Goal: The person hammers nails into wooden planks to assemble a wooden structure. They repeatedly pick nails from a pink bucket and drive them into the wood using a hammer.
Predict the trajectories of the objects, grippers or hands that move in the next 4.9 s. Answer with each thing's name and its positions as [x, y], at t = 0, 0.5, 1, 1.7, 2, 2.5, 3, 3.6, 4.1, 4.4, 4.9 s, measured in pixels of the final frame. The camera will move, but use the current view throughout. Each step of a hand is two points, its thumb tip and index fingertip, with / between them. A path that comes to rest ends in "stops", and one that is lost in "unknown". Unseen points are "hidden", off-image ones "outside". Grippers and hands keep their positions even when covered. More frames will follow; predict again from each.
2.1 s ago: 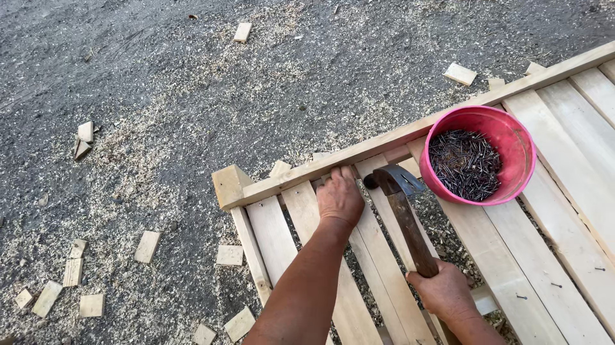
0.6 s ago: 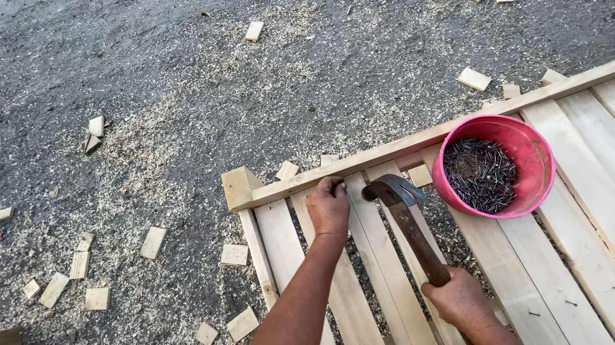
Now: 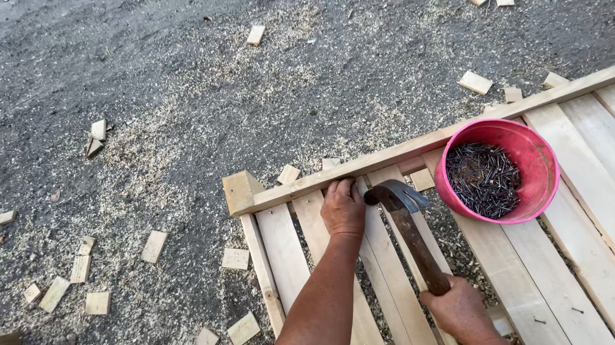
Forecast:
claw hammer with wooden handle: [407, 230] [406, 230] [406, 231] [399, 221] [408, 217] [396, 219] [389, 215] [396, 215] [415, 213] [424, 214] [394, 207]
left hand: [353, 184]/[352, 180] [355, 184]/[353, 184] [352, 186]/[351, 185] [354, 187]/[353, 186] [354, 201]/[353, 188] [367, 222]/[362, 216] [363, 224]/[360, 221] [362, 220]/[360, 214] [358, 218]/[357, 214] [422, 206]/[431, 194] [477, 206]/[478, 199]
right hand: [424, 295]/[432, 290] [421, 297]/[429, 290] [419, 297]/[427, 288] [415, 282]/[423, 271] [417, 281]/[425, 273] [413, 278]/[421, 271] [409, 273]/[415, 263] [410, 275]/[415, 267] [420, 278]/[425, 275] [422, 268]/[432, 266] [414, 268]/[430, 260]

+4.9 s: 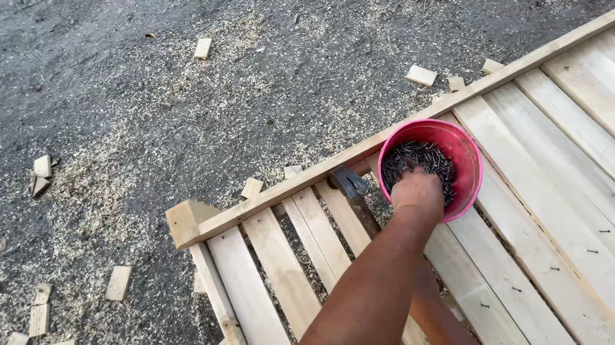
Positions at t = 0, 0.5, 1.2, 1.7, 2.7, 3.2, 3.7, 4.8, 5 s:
claw hammer with wooden handle: [359, 206] [358, 206] [362, 201] [368, 198] [397, 211] [393, 215] [392, 217] [383, 213] [384, 209]
left hand: [430, 198]/[431, 189] [437, 177]/[442, 172] [424, 181]/[432, 158] [447, 170]/[452, 160] [331, 187]/[332, 184] [334, 183]/[334, 180] [333, 183]/[332, 181] [337, 185]/[335, 181] [339, 187]/[336, 178]
right hand: [384, 264]/[400, 253] [377, 264]/[389, 265] [378, 260]/[394, 261] [385, 260]/[399, 260] [420, 278]/[426, 276] [412, 281]/[419, 279] [412, 283]/[418, 280] [402, 274]/[409, 259] [403, 271]/[410, 257]

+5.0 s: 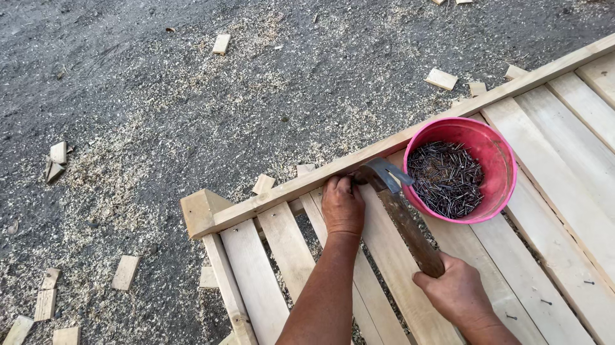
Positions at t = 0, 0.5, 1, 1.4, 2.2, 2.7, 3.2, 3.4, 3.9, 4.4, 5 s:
claw hammer with wooden handle: [400, 212] [400, 212] [395, 210] [399, 203] [367, 217] [409, 225] [440, 274] [449, 284] [541, 282] [520, 276] [523, 278]
pink bucket of nails: [459, 171] [459, 171] [459, 171] [459, 171] [459, 171] [459, 171] [436, 170] [440, 166] [553, 140] [591, 135] [591, 135]
left hand: [354, 187]/[351, 178] [355, 223]/[357, 199] [356, 222]/[358, 198] [358, 223]/[360, 198] [349, 242]/[356, 228] [340, 195]/[345, 183] [387, 179]/[378, 168] [376, 172]/[387, 161] [462, 161]/[468, 147] [510, 162]/[510, 156] [508, 177]/[508, 179]
right hand: [418, 277]/[425, 264] [420, 273]/[425, 259] [415, 267]/[422, 252] [415, 264]/[422, 259] [391, 274]/[397, 260] [421, 294]/[429, 283] outside/[468, 332] outside/[460, 334] [485, 333]/[485, 343] [487, 328]/[491, 334] [509, 330]/[521, 326]

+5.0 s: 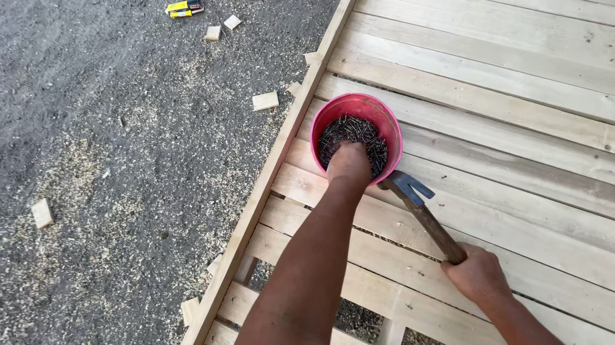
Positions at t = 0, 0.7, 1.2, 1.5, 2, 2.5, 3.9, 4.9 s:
claw hammer with wooden handle: [425, 215] [429, 214] [425, 208] [424, 203] [391, 220] [346, 236] [327, 240] [326, 226]
small metal nail: hidden hidden hidden [363, 140] [271, 236] [269, 224] [270, 219] hidden
left hand: [359, 156]/[361, 155] [364, 144]/[369, 142] [357, 136]/[353, 129] [358, 140]/[352, 134] [271, 236]/[270, 232] [271, 227]/[266, 224] [273, 222]/[271, 219] [280, 251]/[281, 230]
right hand: [443, 263]/[448, 250] [449, 262]/[456, 259] [445, 256]/[452, 254] [445, 250]/[453, 245] [423, 275]/[426, 258] [389, 284]/[395, 277] [355, 297]/[361, 285] [350, 283]/[355, 268]

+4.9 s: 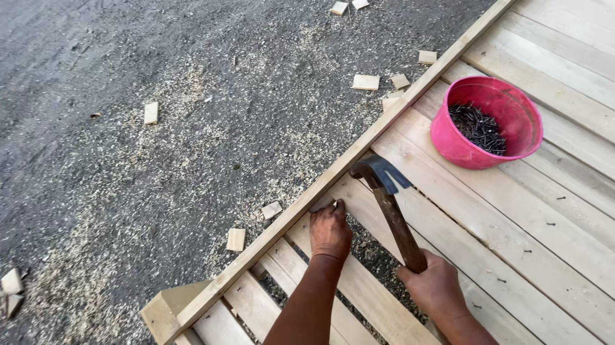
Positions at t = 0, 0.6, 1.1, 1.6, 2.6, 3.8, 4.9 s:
claw hammer with wooden handle: [392, 210] [377, 219] [379, 212] [443, 207] [462, 220] [461, 222] [410, 201]
left hand: [336, 218]/[342, 200] [338, 221]/[343, 202] [333, 215]/[341, 204] [410, 139]/[416, 129] [444, 145]/[447, 146] [467, 127]/[472, 121] [350, 175]/[348, 173]
right hand: [398, 271]/[406, 260] [401, 270]/[406, 263] [399, 270]/[404, 261] [462, 259]/[466, 249] [498, 269]/[494, 254] [478, 276]/[482, 268] [430, 260]/[438, 259]

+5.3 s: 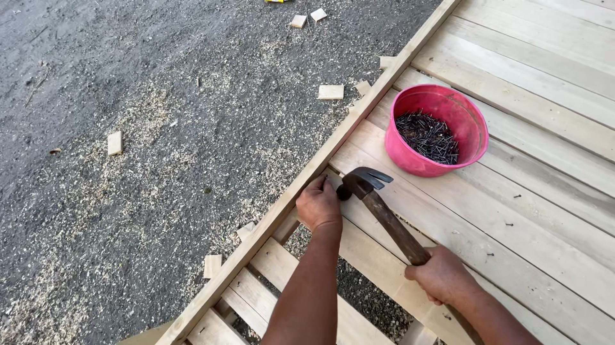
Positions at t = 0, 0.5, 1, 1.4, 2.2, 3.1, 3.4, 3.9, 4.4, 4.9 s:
small metal nail: [327, 177] [322, 177] [320, 178] [320, 178] [320, 179] [321, 196] [321, 202] [326, 187] [322, 180] [322, 180]
left hand: [327, 179]/[323, 175] [324, 180]/[321, 177] [321, 180]/[318, 177] [321, 181]/[318, 178] [323, 182]/[321, 179] [328, 199]/[325, 189] [328, 200]/[326, 197] [324, 188]/[323, 185] [322, 180]/[318, 178] [324, 181]/[321, 179]
right hand: [407, 272]/[416, 273] [401, 275]/[409, 272] [396, 274]/[408, 276] [388, 273]/[399, 273] [391, 259]/[402, 251] [411, 262]/[414, 252] [411, 262]/[414, 254] [412, 263]/[416, 255] [413, 268]/[416, 258] [413, 269]/[417, 255]

